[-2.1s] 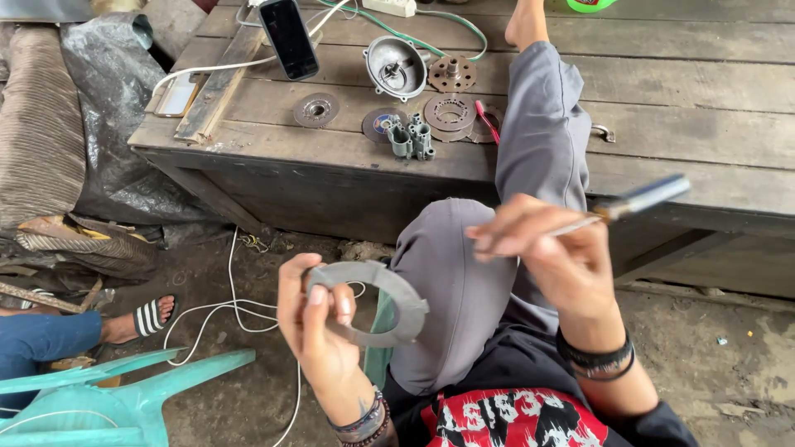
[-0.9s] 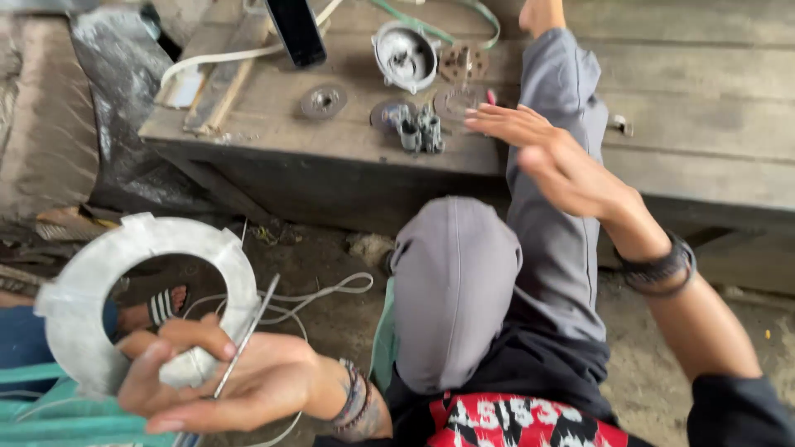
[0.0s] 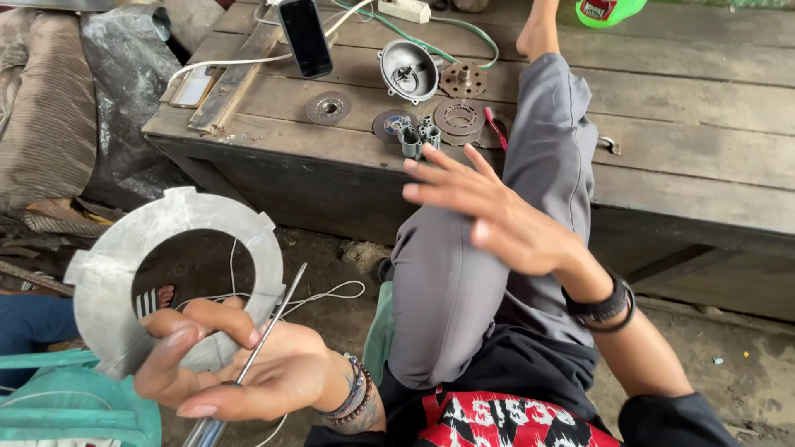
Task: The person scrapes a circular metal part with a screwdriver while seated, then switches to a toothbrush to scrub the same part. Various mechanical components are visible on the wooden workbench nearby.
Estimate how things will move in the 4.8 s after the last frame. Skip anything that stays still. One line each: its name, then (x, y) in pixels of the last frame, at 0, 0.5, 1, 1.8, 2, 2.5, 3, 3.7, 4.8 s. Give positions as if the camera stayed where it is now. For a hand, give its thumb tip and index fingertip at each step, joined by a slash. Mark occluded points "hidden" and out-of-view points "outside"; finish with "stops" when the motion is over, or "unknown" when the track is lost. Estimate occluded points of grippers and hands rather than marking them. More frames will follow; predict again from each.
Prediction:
gray metal clutch ring with tabs: (176, 283) (168, 288) (165, 282) (181, 288) (345, 282) (469, 257) (464, 266) (465, 276) (482, 269)
screwdriver with blue and amber handle: (240, 379) (230, 375) (225, 362) (253, 347) (266, 346) (419, 324) (557, 303) (552, 350) (557, 344)
left hand: (188, 405)/(200, 340) (173, 402)/(181, 344) (165, 386)/(168, 331) (173, 368)/(164, 341) (247, 341)/(317, 322) (432, 304)/(466, 240) (434, 294)/(453, 226) (456, 286)/(476, 243) (465, 271)/(484, 254)
right hand: (478, 236)/(406, 194) (515, 187)/(489, 136) (668, 226)/(574, 96) (456, 182)/(439, 143) (490, 150)/(473, 150) (454, 325)/(460, 310) (515, 336)/(520, 320) (499, 295)/(508, 292) (502, 279)/(521, 296)

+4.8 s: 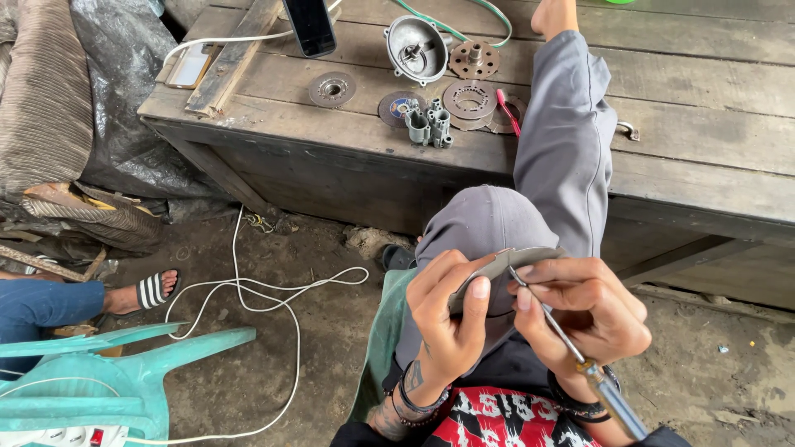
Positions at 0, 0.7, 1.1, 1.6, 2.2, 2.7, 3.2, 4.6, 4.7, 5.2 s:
left hand: (481, 278)/(501, 257) (484, 282)/(501, 263) (484, 280)/(500, 264) (483, 282)/(501, 261) (484, 281)/(501, 262) (482, 281)/(499, 260) (481, 284)/(498, 266) (479, 285)/(491, 267) (481, 286)/(491, 271) (480, 285)/(494, 264)

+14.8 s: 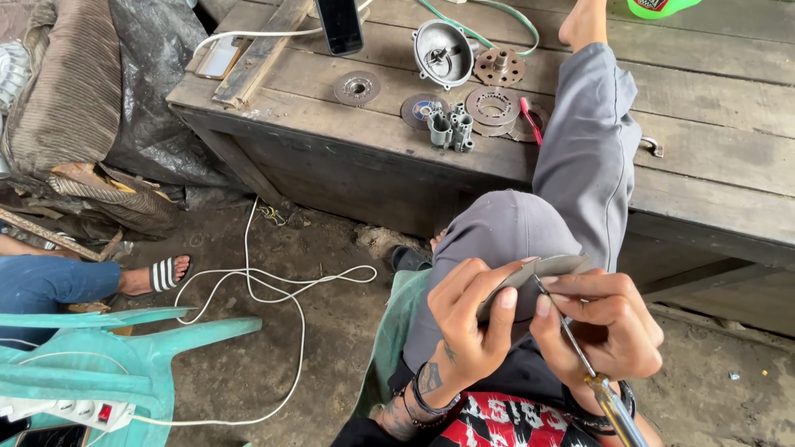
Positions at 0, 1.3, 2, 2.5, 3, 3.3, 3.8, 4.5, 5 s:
screwdriver with blue and amber handle: (593, 374) (597, 364) (598, 365) (596, 367) (597, 373) (597, 369) (600, 367) (602, 366) (602, 360)
right hand: (543, 294)/(561, 310) (544, 280)/(564, 302) (544, 281)/(565, 302) (542, 284)/(561, 302) (542, 288)/(562, 309) (541, 284)/(561, 304) (543, 282)/(562, 305) (541, 281)/(563, 304) (546, 273)/(564, 299)

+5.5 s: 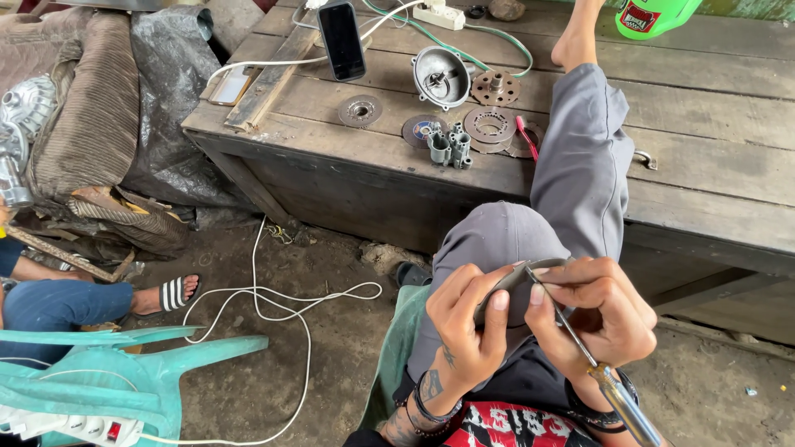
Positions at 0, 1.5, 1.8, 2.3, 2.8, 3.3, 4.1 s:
right hand: (535, 281)/(555, 303) (534, 293)/(553, 309) (536, 287)/(555, 307) (533, 296)/(552, 312) (530, 290)/(549, 300) (533, 294)/(553, 311) (533, 298)/(556, 318)

